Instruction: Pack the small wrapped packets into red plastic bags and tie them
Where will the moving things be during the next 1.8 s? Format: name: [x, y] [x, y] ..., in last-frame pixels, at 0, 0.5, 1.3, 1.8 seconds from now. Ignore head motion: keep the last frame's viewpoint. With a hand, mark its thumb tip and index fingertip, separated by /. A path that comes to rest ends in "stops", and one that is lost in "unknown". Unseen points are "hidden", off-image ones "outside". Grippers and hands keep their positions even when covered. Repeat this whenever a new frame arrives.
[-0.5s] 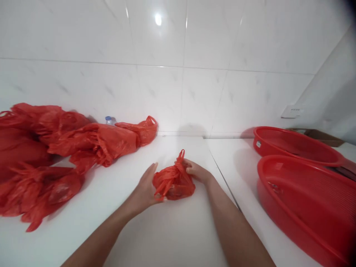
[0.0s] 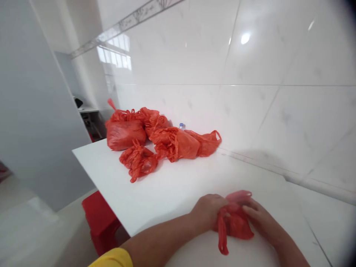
small red plastic bag of wrapped packets: [235, 220] [152, 169] [151, 174] [151, 174]
right hand: [240, 205]/[233, 199] [246, 199]/[242, 193] [243, 197]/[240, 193] [245, 193]/[241, 191]

